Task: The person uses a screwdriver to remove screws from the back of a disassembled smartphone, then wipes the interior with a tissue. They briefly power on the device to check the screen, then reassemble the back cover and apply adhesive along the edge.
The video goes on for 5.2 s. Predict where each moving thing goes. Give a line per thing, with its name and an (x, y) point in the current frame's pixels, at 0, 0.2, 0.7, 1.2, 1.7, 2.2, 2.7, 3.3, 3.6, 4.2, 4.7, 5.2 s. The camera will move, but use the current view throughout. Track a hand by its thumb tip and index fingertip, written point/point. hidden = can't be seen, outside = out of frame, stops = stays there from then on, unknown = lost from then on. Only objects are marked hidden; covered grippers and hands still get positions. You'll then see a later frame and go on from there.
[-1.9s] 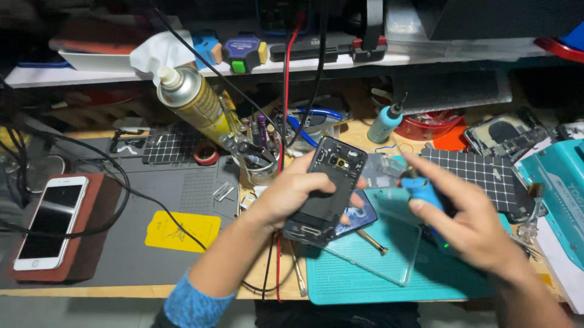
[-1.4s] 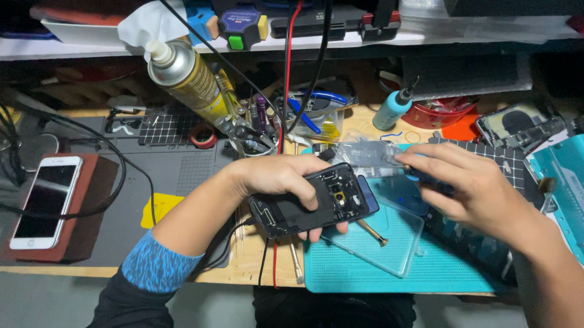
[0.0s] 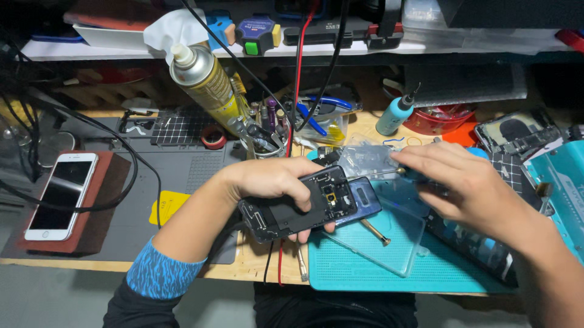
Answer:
black smartphone with back cover removed: (297, 204) (294, 203) (289, 202) (288, 200) (288, 198) (288, 192) stops
blue electric screwdriver: (440, 166) (444, 168) (458, 164) (458, 163) (458, 161) (458, 167) stops
left hand: (301, 208)/(336, 201) (299, 205)/(332, 195) (298, 203)/(331, 188) (298, 201)/(333, 184) (299, 198)/(335, 178) (296, 190)/(335, 168) (292, 189)/(335, 164) (291, 192)/(334, 168) (290, 194)/(337, 168) (290, 190)/(335, 164) stops
right hand: (421, 196)/(398, 156) (422, 199)/(394, 166) (425, 192)/(395, 157) (422, 191)/(396, 155) (421, 187)/(395, 153) (426, 195)/(392, 160) (421, 199)/(394, 164) (423, 199)/(396, 161) (422, 200)/(394, 163) stops

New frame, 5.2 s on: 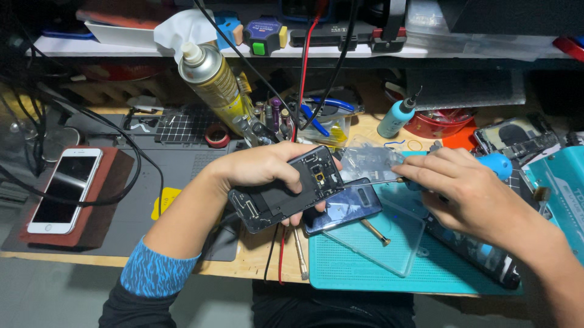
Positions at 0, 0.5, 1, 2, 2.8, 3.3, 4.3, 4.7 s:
black smartphone with back cover removed: (287, 190) (287, 190) (283, 182) (286, 188) (282, 183) (290, 181) (311, 179) (311, 180)
blue electric screwdriver: (459, 173) (461, 174) (456, 176) (460, 171) (462, 168) (459, 174) (447, 185) (449, 180)
left hand: (292, 188)/(339, 163) (292, 189)/(339, 165) (287, 179)/(334, 154) (291, 188)/(340, 162) (287, 181)/(334, 154) (296, 176)/(328, 156) (312, 173)/(338, 143) (310, 176)/(336, 144)
right hand: (420, 201)/(394, 167) (422, 203)/(393, 168) (422, 206)/(392, 169) (423, 199)/(393, 165) (430, 196)/(402, 160) (420, 204)/(394, 163) (420, 199)/(401, 155) (421, 192)/(407, 150)

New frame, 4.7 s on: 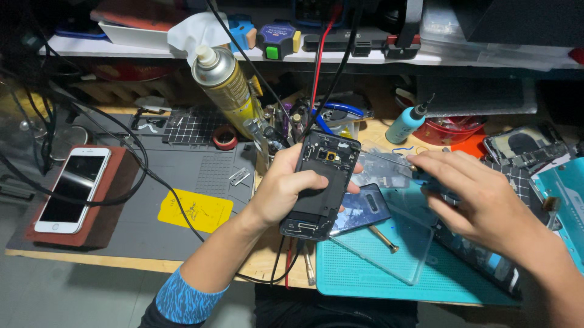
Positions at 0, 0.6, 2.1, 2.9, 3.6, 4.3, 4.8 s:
blue electric screwdriver: (459, 188) (460, 189) (452, 197) (455, 192) (458, 195) (456, 198) (454, 201)
right hand: (429, 200)/(417, 156) (429, 200)/(414, 157) (427, 210)/(404, 170) (429, 208)/(409, 167) (426, 210)/(409, 164) (427, 214)/(407, 168) (430, 215)/(407, 173)

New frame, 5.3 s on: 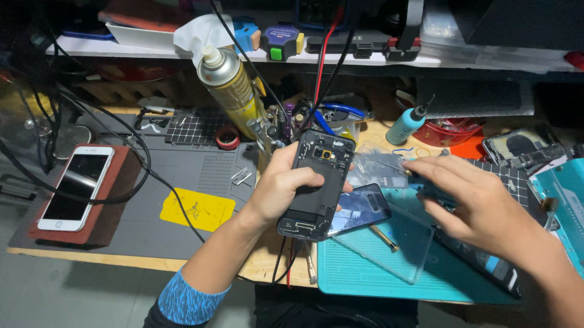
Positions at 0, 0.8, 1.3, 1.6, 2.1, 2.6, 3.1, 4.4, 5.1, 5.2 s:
black smartphone with back cover removed: (317, 186) (299, 200) (200, 184) (182, 178) (170, 198) (282, 207) (354, 194) (365, 163) stops
blue electric screwdriver: (454, 192) (426, 192) (284, 189) (221, 158) (225, 154) (223, 174) stops
left hand: (316, 177)/(338, 156) (298, 202)/(324, 178) (189, 178)/(199, 145) (174, 171)/(176, 148) (165, 190)/(162, 165) (283, 198)/(293, 160) (360, 189)/(369, 158) (382, 159)/(367, 119) (386, 159)/(364, 115) (389, 160)/(365, 114)
right hand: (426, 205)/(410, 164) (405, 206)/(397, 159) (273, 203)/(257, 152) (214, 174)/(213, 142) (225, 163)/(231, 151) (310, 192)/(306, 157) (423, 139)/(390, 145) (340, 213)/(343, 164) (345, 212)/(345, 164) (345, 211)/(344, 163)

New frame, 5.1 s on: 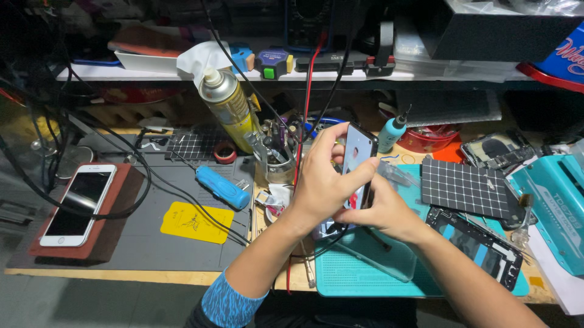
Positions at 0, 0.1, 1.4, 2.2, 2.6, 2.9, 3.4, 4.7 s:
left hand: (373, 162)/(351, 125) (377, 164)/(352, 124) (369, 148)/(341, 117) (369, 148)/(340, 115) (368, 149)/(337, 113) (349, 135)/(335, 113) (343, 129)/(337, 113) (342, 138)/(337, 116)
right hand: (339, 217)/(337, 172) (339, 216)/(336, 172) (336, 205)/(344, 158) (343, 196)/(346, 162) (343, 195)/(346, 162) (344, 195)/(347, 165) (342, 198)/(345, 167) (392, 160)/(351, 160)

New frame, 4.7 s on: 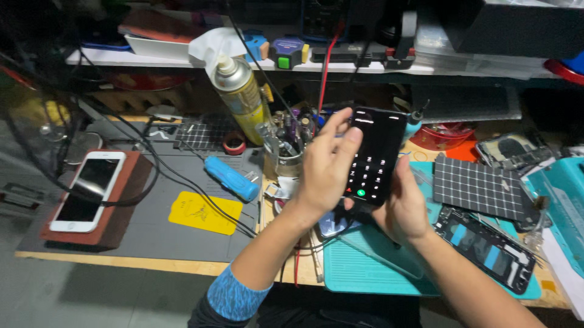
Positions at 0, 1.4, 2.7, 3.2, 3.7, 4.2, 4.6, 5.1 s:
black smartphone with back cover removed: (372, 159) (416, 123) (362, 164) (362, 179) (361, 184) (357, 186) (350, 189) (350, 187)
black charging cable: (210, 200) (181, 186) (163, 223) stops
left hand: (355, 132)/(350, 110) (241, 176)/(238, 176) (360, 153)/(380, 145) (361, 167)/(388, 159) (364, 174)/(389, 173) (361, 176)/(384, 175) (360, 176)/(376, 173) (357, 175)/(375, 171)
right hand: (404, 157)/(361, 155) (383, 138)/(379, 113) (383, 194)/(388, 149) (415, 151)/(414, 134) (382, 151)/(391, 123) (390, 136)/(389, 121) (375, 150)/(380, 126) (378, 145)/(381, 126)

